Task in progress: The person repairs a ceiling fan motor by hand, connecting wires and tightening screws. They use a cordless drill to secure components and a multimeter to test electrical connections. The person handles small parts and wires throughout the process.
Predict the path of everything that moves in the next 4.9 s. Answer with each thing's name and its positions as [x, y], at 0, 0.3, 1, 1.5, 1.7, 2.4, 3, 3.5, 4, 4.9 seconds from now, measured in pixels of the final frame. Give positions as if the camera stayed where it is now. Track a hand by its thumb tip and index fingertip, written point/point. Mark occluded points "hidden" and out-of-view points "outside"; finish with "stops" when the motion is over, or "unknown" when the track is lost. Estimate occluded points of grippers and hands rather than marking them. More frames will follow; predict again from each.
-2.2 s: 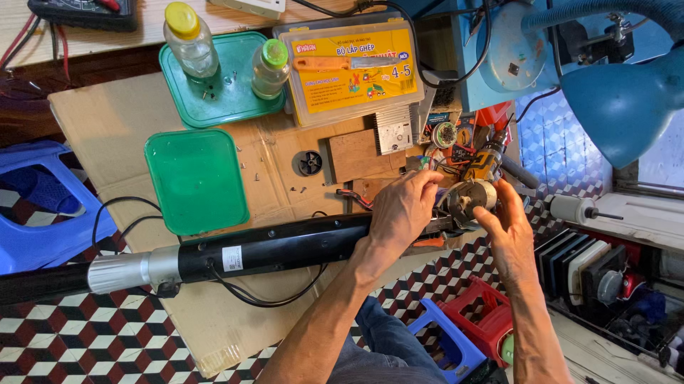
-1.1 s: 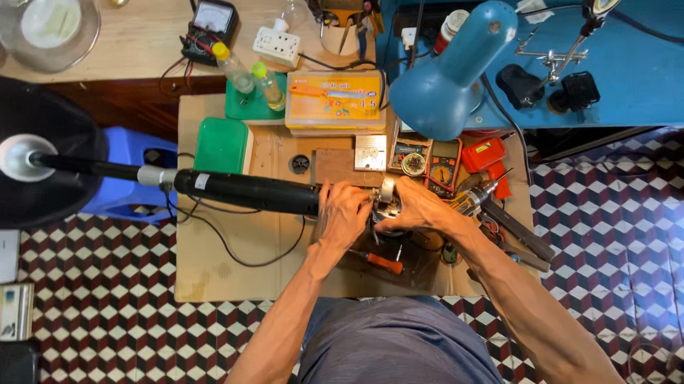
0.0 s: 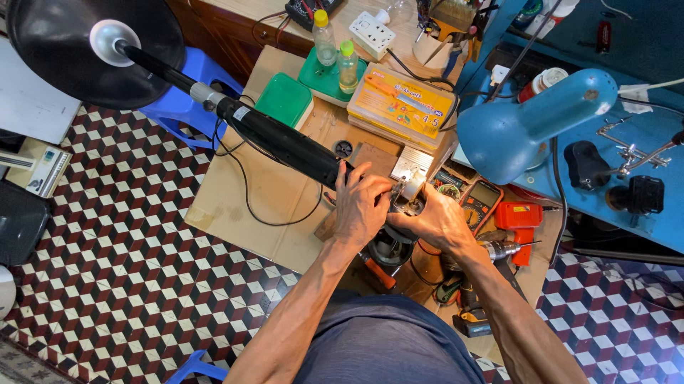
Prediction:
metal fan motor assembly: [404, 205] [403, 201] [399, 201] [393, 202] [391, 203] [386, 214] [372, 211] [366, 208] [360, 170] [394, 126]
left hand: [387, 193]/[389, 187] [386, 192]/[388, 186] [387, 190]/[388, 186] [383, 195]/[388, 185] [383, 197]/[389, 187] [387, 206]/[390, 199] [378, 221]/[386, 216] [379, 225]/[382, 217] [377, 146]/[377, 143] [403, 171]/[409, 167]
right hand: [393, 219]/[409, 190] [392, 217]/[407, 191] [391, 218]/[408, 189] [388, 217]/[401, 188] [386, 220]/[404, 189] [385, 232]/[406, 206] [375, 239]/[397, 208] [369, 238]/[393, 210] [369, 215]/[421, 190] [383, 166]/[405, 162]

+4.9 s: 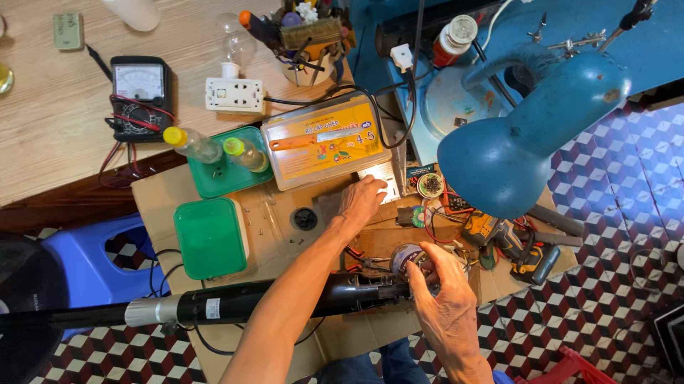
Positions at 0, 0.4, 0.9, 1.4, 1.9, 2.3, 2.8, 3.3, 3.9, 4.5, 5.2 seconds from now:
metal fan motor assembly: [425, 267] [429, 269] [428, 277] [440, 282] stops
small oil bottle with green cap: [246, 155] [246, 155] [246, 155] [246, 155] [246, 155] [246, 155] [246, 155] [257, 162] [238, 161] [257, 212] [241, 160]
small metal screw: hidden hidden hidden [417, 246] [371, 294] [369, 287] [360, 287] [361, 283] [357, 276] [355, 281] [356, 283]
left hand: [384, 194]/[384, 186] [386, 195]/[385, 187] [382, 194]/[382, 192] [409, 249]/[409, 238] [359, 306]/[363, 296] [325, 288]/[322, 284] [240, 203]/[234, 199] [269, 183]/[236, 172] [243, 164]/[224, 150] [268, 216]/[256, 198] [252, 166]/[221, 142]
right hand: [412, 267]/[426, 243] [428, 277]/[443, 252] [423, 280]/[439, 252] [417, 256]/[420, 246] [381, 301]/[376, 298] [377, 294]/[374, 292] [366, 290]/[364, 291] [368, 287]/[365, 286] [363, 284]/[360, 284] [360, 287]/[358, 288] [361, 290]/[358, 292]

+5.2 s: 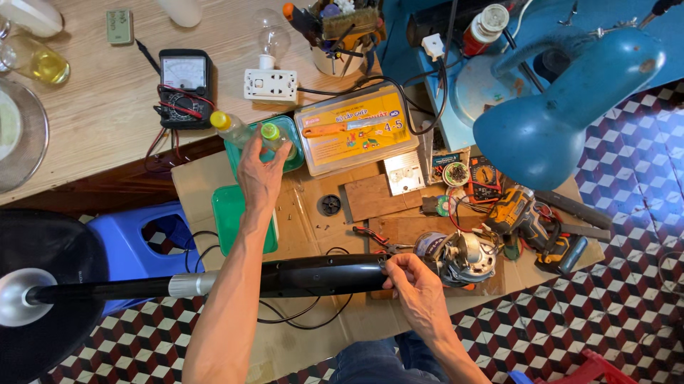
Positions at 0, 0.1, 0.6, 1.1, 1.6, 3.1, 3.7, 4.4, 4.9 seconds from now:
small metal screw: [385, 259] [387, 260] [420, 262] [427, 259] [443, 265] [464, 287] [462, 291] [453, 292] [451, 294]
left hand: [289, 145]/[260, 122] [284, 146]/[249, 127] [395, 186]/[400, 180] [396, 185]/[405, 185] [401, 180]/[401, 176] [442, 299]/[439, 290] [438, 299]/[435, 280] [438, 298]/[435, 283] [443, 303]/[441, 288]
right hand: [390, 266]/[387, 268] [392, 267]/[389, 269] [428, 267]/[422, 266] [436, 263]/[428, 262] [456, 268]/[444, 266] [482, 282]/[476, 287] [477, 290]/[468, 289] [473, 296]/[461, 297] [466, 294]/[457, 296]

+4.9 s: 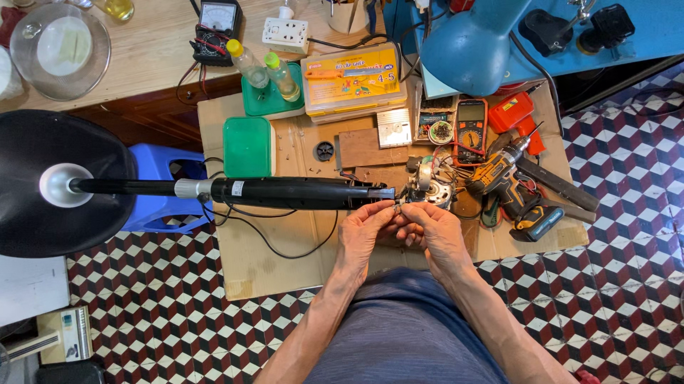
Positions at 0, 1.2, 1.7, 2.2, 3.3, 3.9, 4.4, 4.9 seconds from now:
small metal screw: [398, 207] [396, 206] [393, 203] [393, 202] [404, 212] [403, 210] [393, 211] [392, 187]
left hand: [387, 210]/[391, 204] [389, 210]/[395, 201] [386, 207]/[388, 198] [390, 208]/[386, 194] [399, 219]/[399, 208] [393, 216]/[396, 203] [382, 214]/[386, 204] [387, 192]/[389, 182]
right hand: [410, 207]/[404, 212] [406, 203]/[400, 208] [406, 206]/[402, 203] [398, 208]/[396, 203] [411, 213]/[405, 214] [415, 213]/[409, 216] [407, 214]/[402, 217] [426, 204]/[420, 201]

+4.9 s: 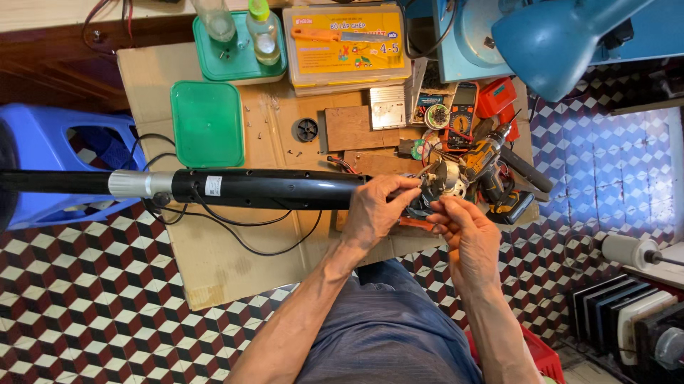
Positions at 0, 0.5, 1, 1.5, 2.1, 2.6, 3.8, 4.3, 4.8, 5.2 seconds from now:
left hand: [416, 192]/[416, 180] [420, 180]/[418, 175] [424, 178]/[421, 173] [426, 179]/[423, 173] [425, 181]/[421, 176] stops
right hand: [454, 204]/[444, 199] [483, 212]/[474, 206] [475, 201]/[467, 196] stops

